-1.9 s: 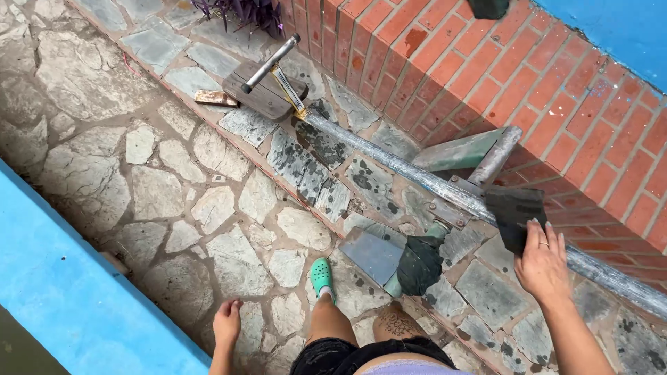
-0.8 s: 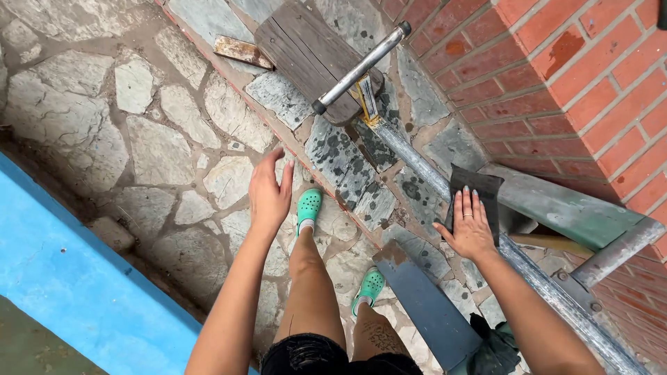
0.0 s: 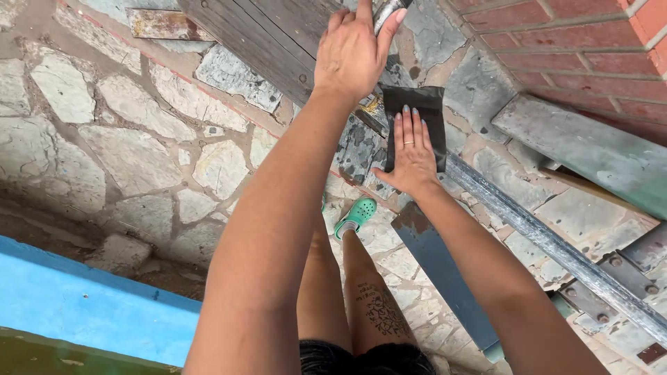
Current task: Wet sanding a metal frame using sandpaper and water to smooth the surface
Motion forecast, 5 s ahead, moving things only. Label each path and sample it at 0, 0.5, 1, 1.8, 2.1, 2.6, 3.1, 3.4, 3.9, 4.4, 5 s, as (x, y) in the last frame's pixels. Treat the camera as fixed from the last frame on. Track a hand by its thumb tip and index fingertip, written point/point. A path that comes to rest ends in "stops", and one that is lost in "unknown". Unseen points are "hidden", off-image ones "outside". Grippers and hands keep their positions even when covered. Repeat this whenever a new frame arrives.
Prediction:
black sandpaper sheet: (415, 125) (416, 121) (403, 101) (378, 90) (379, 92) (382, 72) (380, 76) (376, 84) (376, 83) (378, 109) (364, 119)
left hand: (400, 17)/(370, 5) (401, 15)/(376, 11) (389, 17)/(363, 25) (391, 15)/outside (388, 15)/outside (380, 4)/outside (381, 5)/outside outside (375, 5)/outside (376, 1)/outside (370, 9)/outside
right hand: (374, 173)/(403, 117) (366, 166)/(405, 112) (375, 108)/(380, 94) (375, 88)/(353, 75) (373, 92)/(351, 78) (358, 105)/(356, 75) (328, 122)/(349, 89) (328, 121)/(352, 90) (349, 91)/(364, 77) (378, 68)/(364, 84) (375, 66)/(365, 95)

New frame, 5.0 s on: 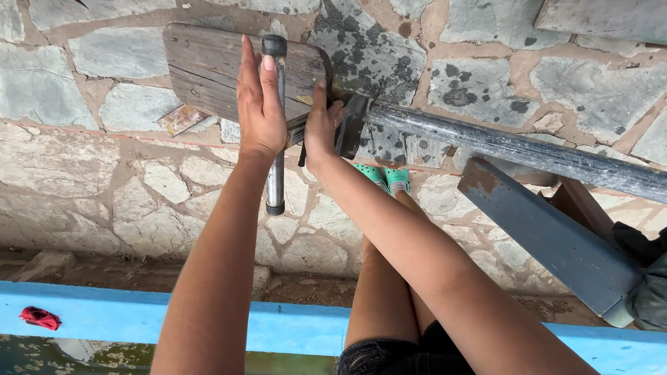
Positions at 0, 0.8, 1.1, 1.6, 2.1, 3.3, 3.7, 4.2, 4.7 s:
black sandpaper sheet: (348, 125) (329, 118) (321, 132) (324, 128) (330, 122) (337, 192) (304, 162) (335, 113) (348, 119)
left hand: (264, 60)/(242, 32) (262, 59)/(250, 43) (265, 62)/(253, 50) (267, 61)/(248, 47) (269, 62)/(245, 46) (280, 202)/(318, 207) (307, 162)/(327, 165) (315, 95)/(362, 90) (331, 107)/(374, 97)
right hand: (325, 78)/(344, 96) (354, 74)/(319, 79) (350, 82)/(307, 88) (348, 82)/(314, 89) (336, 74)/(314, 86) (345, 170)/(336, 174) (394, 90)/(397, 96) outside outside

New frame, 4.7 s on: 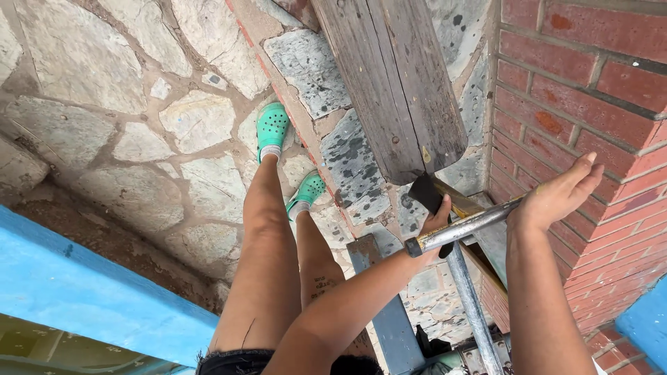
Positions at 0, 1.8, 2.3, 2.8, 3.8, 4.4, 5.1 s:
black sandpaper sheet: (429, 200) (418, 190) (411, 175) (429, 179) (434, 183) (444, 188) (432, 181)
left hand: (448, 195)/(452, 205) (453, 201)/(447, 210) (421, 200)/(424, 206) (442, 212)/(442, 222) (451, 219)/(460, 234) (456, 210)/(461, 223) (463, 208)/(462, 227)

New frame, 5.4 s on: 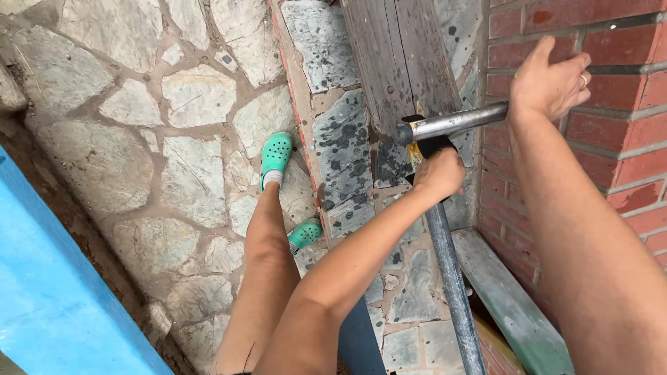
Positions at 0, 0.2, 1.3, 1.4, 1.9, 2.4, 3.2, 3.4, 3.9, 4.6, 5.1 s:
black sandpaper sheet: (437, 147) (446, 131) (445, 149) (439, 143) (427, 151) (437, 153) (372, 187) (385, 199) (411, 253) (384, 163) (428, 160)
left hand: (456, 169)/(464, 178) (468, 181)/(466, 194) (465, 168)/(471, 191) (468, 163)/(469, 187) (456, 160)/(461, 184) (454, 157)/(458, 171) (387, 209)/(368, 242) (388, 227)/(373, 248) (403, 261)/(394, 263) (569, 125)/(583, 82) (579, 136)/(553, 118)
right hand: (555, 37)/(581, 53) (556, 36)/(566, 53) (557, 35)/(566, 52) (559, 35)/(564, 52) (557, 32)/(565, 49) (563, 33)/(564, 50) (561, 50)/(578, 57) (527, 161)/(525, 164) (438, 269)/(423, 246) (400, 168)/(396, 162) (441, 175)/(445, 165)

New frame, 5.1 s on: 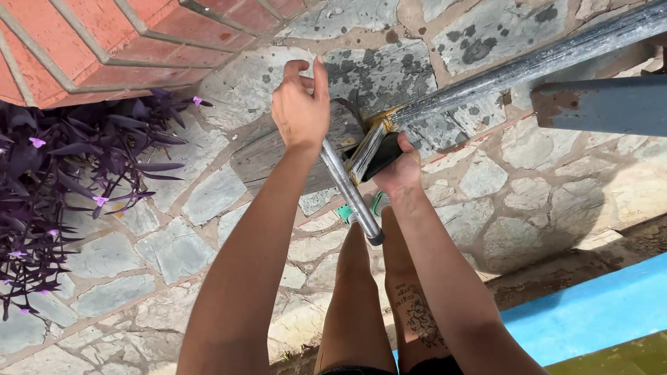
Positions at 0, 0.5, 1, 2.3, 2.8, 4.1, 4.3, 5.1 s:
black sandpaper sheet: (382, 155) (388, 160) (386, 163) (391, 149) (386, 153) (390, 172) (385, 170) (395, 169)
left hand: (319, 57)/(309, 66) (323, 58)/(319, 84) (323, 60)/(321, 92) (321, 61)/(320, 97) (323, 60)/(316, 97) (343, 65)/(325, 99) (351, 65)/(329, 95) (351, 68)/(327, 99)
right hand: (395, 133)/(385, 127) (404, 133)/(390, 133) (405, 135)/(388, 133) (407, 121)/(389, 118) (406, 129)/(391, 130) (401, 143)/(384, 148) (400, 143)/(389, 151) (407, 138)/(393, 142)

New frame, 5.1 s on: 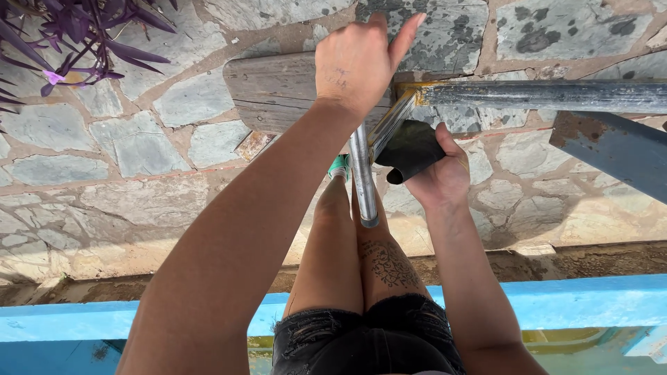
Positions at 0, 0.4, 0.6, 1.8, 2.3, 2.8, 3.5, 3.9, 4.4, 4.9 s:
black sandpaper sheet: (411, 150) (409, 140) (417, 139) (454, 157) (412, 156) (415, 149) (431, 147) (438, 139) stops
left hand: (420, 22)/(373, 48) (422, 21)/(373, 45) (422, 23)/(373, 49) (400, 21)/(363, 51) (365, 23)/(342, 54) (417, 22)/(384, 53) (419, 22)/(386, 51) (415, 18)/(381, 50) (404, 13)/(378, 49) (405, 12)/(373, 55)
right hand: (437, 123)/(421, 121) (433, 114)/(415, 114) (442, 113)/(417, 109) (468, 158)/(458, 146) (414, 146)/(423, 151) (423, 117)/(398, 117) (441, 117)/(413, 111) (444, 111)/(415, 100) (449, 102)/(422, 95) (459, 109)/(417, 107)

